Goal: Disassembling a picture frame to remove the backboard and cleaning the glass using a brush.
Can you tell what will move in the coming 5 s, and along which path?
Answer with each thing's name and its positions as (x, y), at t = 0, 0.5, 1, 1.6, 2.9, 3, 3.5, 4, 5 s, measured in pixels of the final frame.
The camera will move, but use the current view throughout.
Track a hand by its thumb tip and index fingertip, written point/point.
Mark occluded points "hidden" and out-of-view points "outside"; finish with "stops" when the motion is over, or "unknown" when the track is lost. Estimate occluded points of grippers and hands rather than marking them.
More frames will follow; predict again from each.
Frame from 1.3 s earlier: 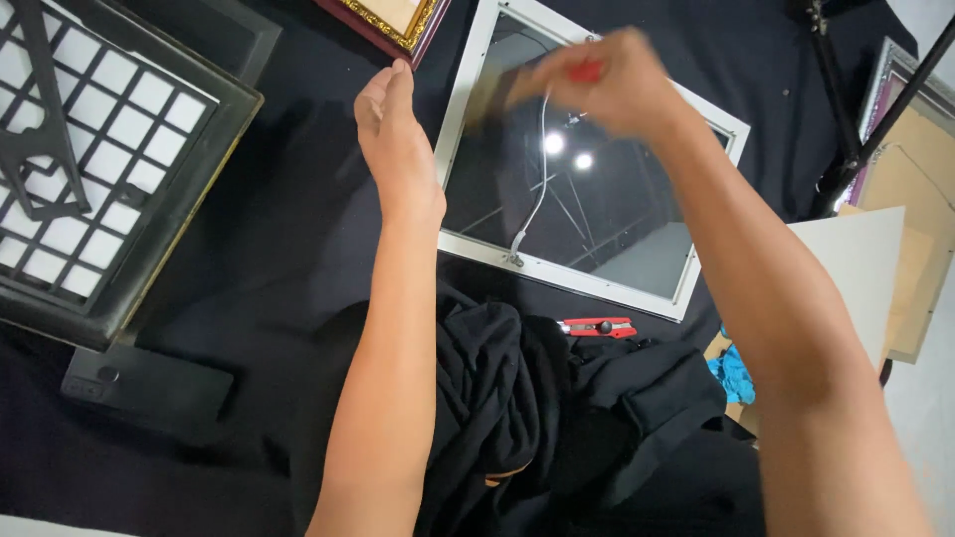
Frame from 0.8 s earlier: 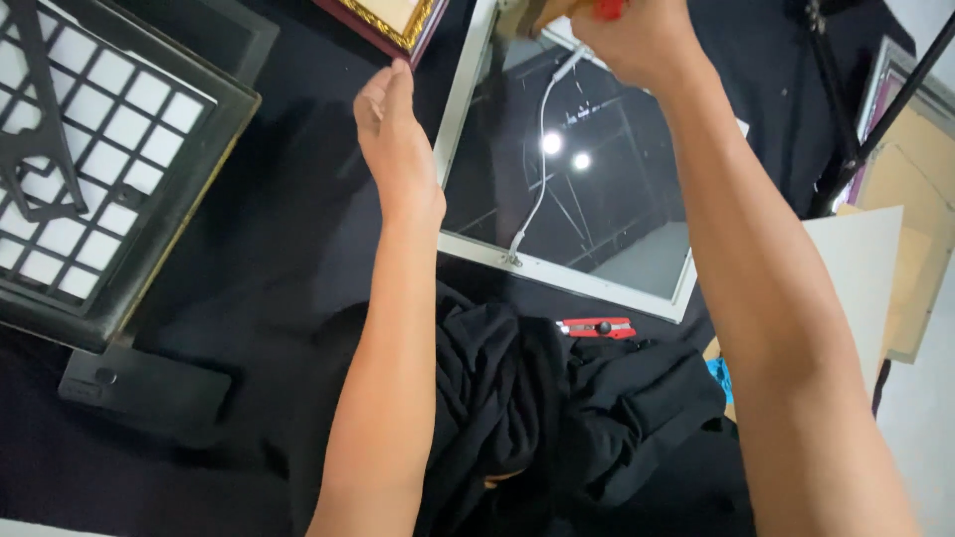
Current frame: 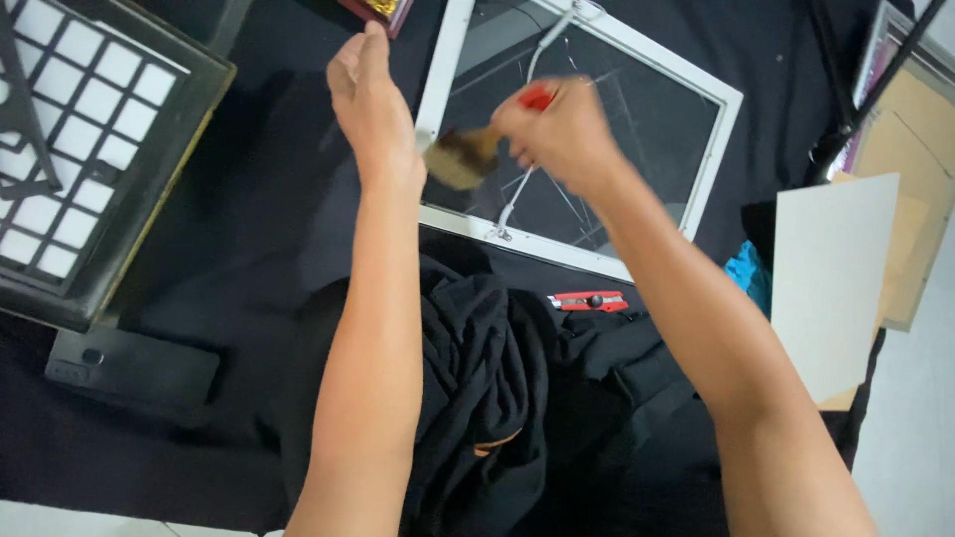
wooden paintbrush with red-tipped handle: (480, 145) (523, 183) (591, 221) (656, 262) (683, 248) (683, 248) (683, 248) (684, 247) (683, 171)
left hand: (371, 44)/(376, 33) (378, 50)/(378, 39) (401, 61)/(401, 62) (409, 61)/(402, 58) (460, 76)/(431, 64) (458, 75)/(426, 61) (448, 70)/(416, 55) (447, 72)/(415, 55) (720, 186)/(711, 176)
right hand: (512, 113)/(512, 122) (553, 167)/(558, 179) (650, 214)/(644, 217) (712, 267)/(702, 261) (733, 309)/(733, 295) (727, 308)/(733, 296) (720, 298)/(721, 301) (667, 292)/(681, 300) (893, 259)/(876, 249)

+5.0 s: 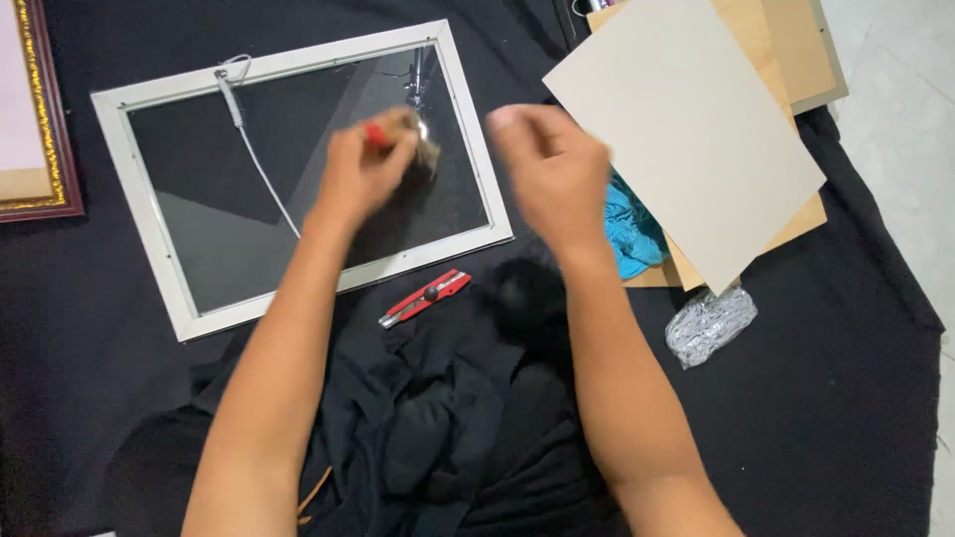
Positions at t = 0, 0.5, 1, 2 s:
wooden paintbrush with red-tipped handle: (403, 143) (441, 103) (438, 207) (521, 163)
left hand: (412, 142)/(404, 138) (443, 93)/(455, 97) (448, 220)/(445, 204) (129, 272)/(78, 278)
right hand: (499, 127)/(497, 123) (606, 91)/(576, 102) (486, 157)/(490, 177) (506, 177)/(527, 168)

